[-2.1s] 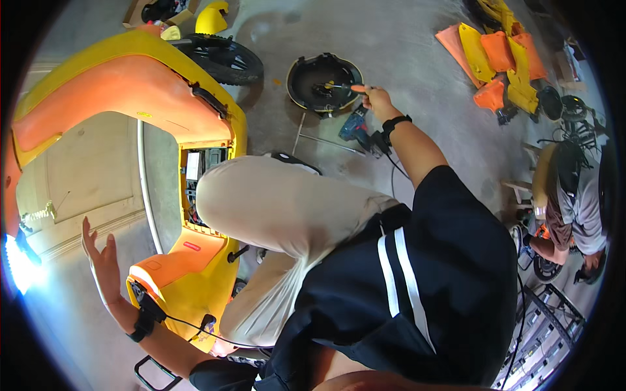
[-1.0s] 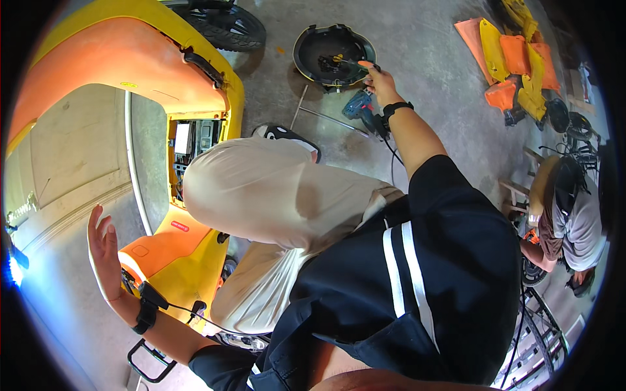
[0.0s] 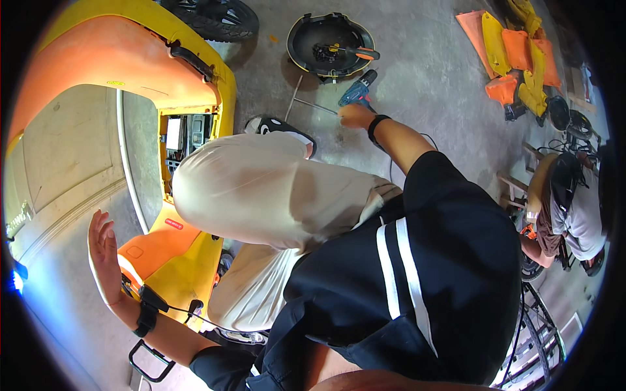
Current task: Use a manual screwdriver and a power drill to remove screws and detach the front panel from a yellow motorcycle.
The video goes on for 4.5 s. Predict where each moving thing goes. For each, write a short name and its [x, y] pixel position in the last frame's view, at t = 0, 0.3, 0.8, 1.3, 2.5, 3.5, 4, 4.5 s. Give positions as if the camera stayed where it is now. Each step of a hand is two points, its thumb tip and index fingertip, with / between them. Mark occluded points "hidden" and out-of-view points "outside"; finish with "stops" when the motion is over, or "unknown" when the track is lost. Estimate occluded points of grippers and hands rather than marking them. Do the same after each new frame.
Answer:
left hand: [108, 231]/[100, 212] [108, 237]/[100, 220] [115, 235]/[107, 216] [121, 233]/[112, 214] [63, 299]/[49, 273] [76, 302]/[67, 289] [74, 299]/[69, 291] [76, 300]/[72, 293]
right hand: [347, 120]/[347, 120] [321, 80]/[323, 81] [329, 63]/[331, 62] [322, 62]/[323, 51] [345, 116]/[341, 119] [347, 118]/[348, 119] [348, 120]/[348, 121] [342, 121]/[342, 122]

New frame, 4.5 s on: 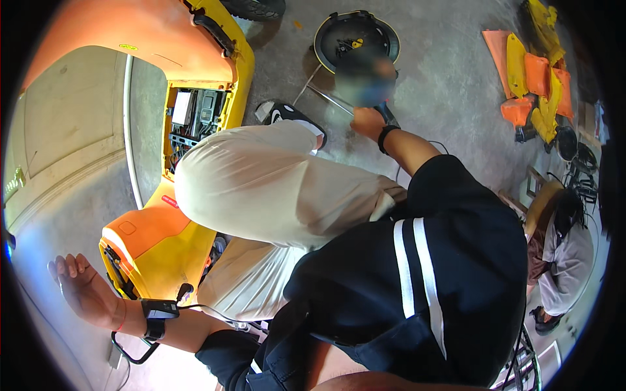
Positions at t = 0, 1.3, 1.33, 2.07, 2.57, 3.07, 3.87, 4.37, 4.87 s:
left hand: [62, 274]/[58, 265] [78, 239]/[75, 222] [77, 236]/[74, 219] [56, 233]/[52, 220] [85, 230]/[84, 215] [105, 188]/[113, 178] unknown
right hand: [359, 118]/[359, 119] [351, 55]/[351, 59] [350, 56]/[350, 60] [345, 44]/[350, 42] [345, 58]/[346, 54] [365, 51]/[369, 51] [362, 53]/[370, 47] [365, 43]/[370, 42] [357, 46]/[357, 46]

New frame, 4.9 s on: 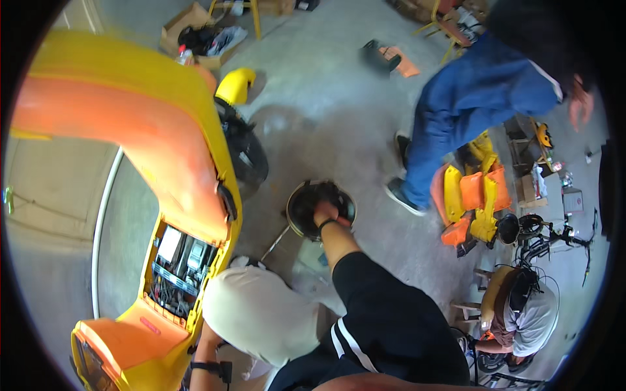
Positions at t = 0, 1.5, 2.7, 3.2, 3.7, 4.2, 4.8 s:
screwdriver with black and orange handle: hidden [189, 146] [59, 330] [59, 336] [60, 336] stops

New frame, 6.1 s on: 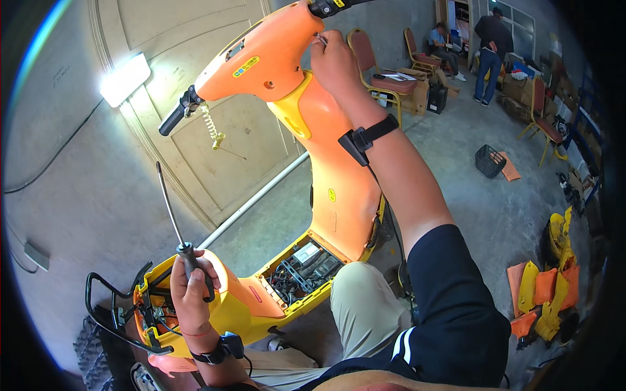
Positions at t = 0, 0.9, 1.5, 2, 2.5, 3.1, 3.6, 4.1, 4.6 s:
screwdriver with black and orange handle: [183, 245] [184, 246] [197, 231] [200, 238] [240, 237] [276, 240] [308, 293] [224, 375] outside
small dark metal tool bit: [322, 40] [329, 37] [347, 31] [353, 62] hidden hidden [360, 248] hidden hidden
left hand: [197, 269]/[200, 252] [198, 272]/[200, 254] [208, 262]/[214, 246] [210, 266]/[215, 250] [243, 257]/[249, 247] [270, 250]/[285, 251] [313, 287]/[312, 286] [233, 389]/[222, 376] outside
right hand: [316, 41]/[322, 39] [317, 37]/[321, 40] [330, 32]/[334, 34] [347, 52]/[347, 65] [423, 275]/[426, 277] [426, 265]/[422, 272] [376, 241]/[368, 245] [325, 304]/[322, 299] [339, 264]/[335, 270]

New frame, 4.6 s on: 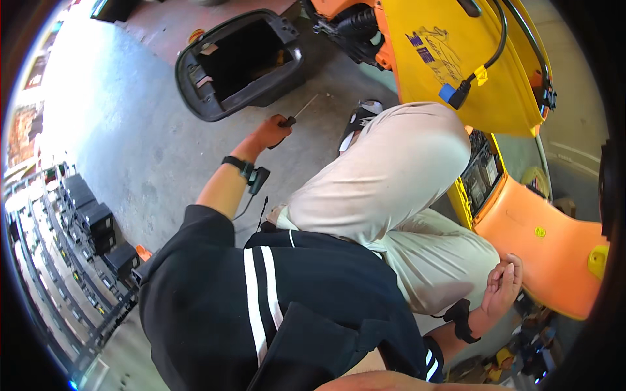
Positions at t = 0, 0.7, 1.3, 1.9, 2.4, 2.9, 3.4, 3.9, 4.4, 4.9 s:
blue cordless power drill: [389, 267] [389, 267] [389, 267] [391, 260] [438, 344] [535, 368] [537, 321] [473, 366] [450, 390] outside
left hand: [290, 130]/[285, 123] [301, 112]/[307, 113] [593, 211]/[587, 214] [551, 262]/[551, 265] [555, 290]/[553, 291] [538, 312]/[532, 319] [526, 288]/[518, 281] [492, 240]/[487, 234] [483, 279]/[481, 267] [577, 289]/[576, 281]
right hand: [512, 265]/[507, 256] [516, 310]/[519, 296] [415, 293]/[414, 290] [378, 252]/[378, 254] [422, 345]/[422, 334] [519, 378]/[534, 357] [531, 326]/[540, 307] [473, 375]/[484, 363] outside/[450, 386] outside/[519, 374]

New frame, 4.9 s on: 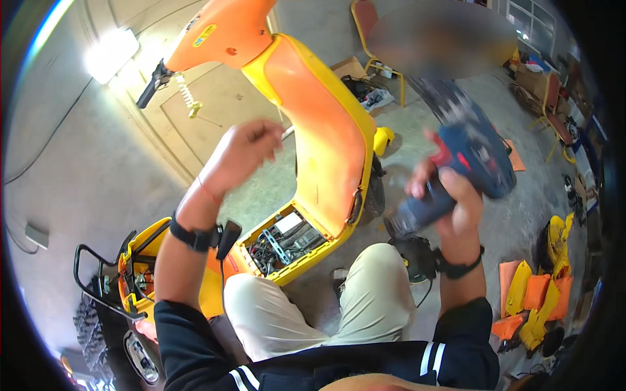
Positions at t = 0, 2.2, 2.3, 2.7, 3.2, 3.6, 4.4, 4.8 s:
blue cordless power drill: [460, 161] [444, 45] [382, 51] [337, 63] [317, 61] [315, 65] [314, 61] [308, 54]
right hand: [453, 166]/[425, 131] outside [361, 39]/[359, 53] [323, 62]/[316, 68] [305, 61]/[297, 62] [301, 65]/[296, 65] [306, 56]/[301, 59] [296, 62]/[297, 63]

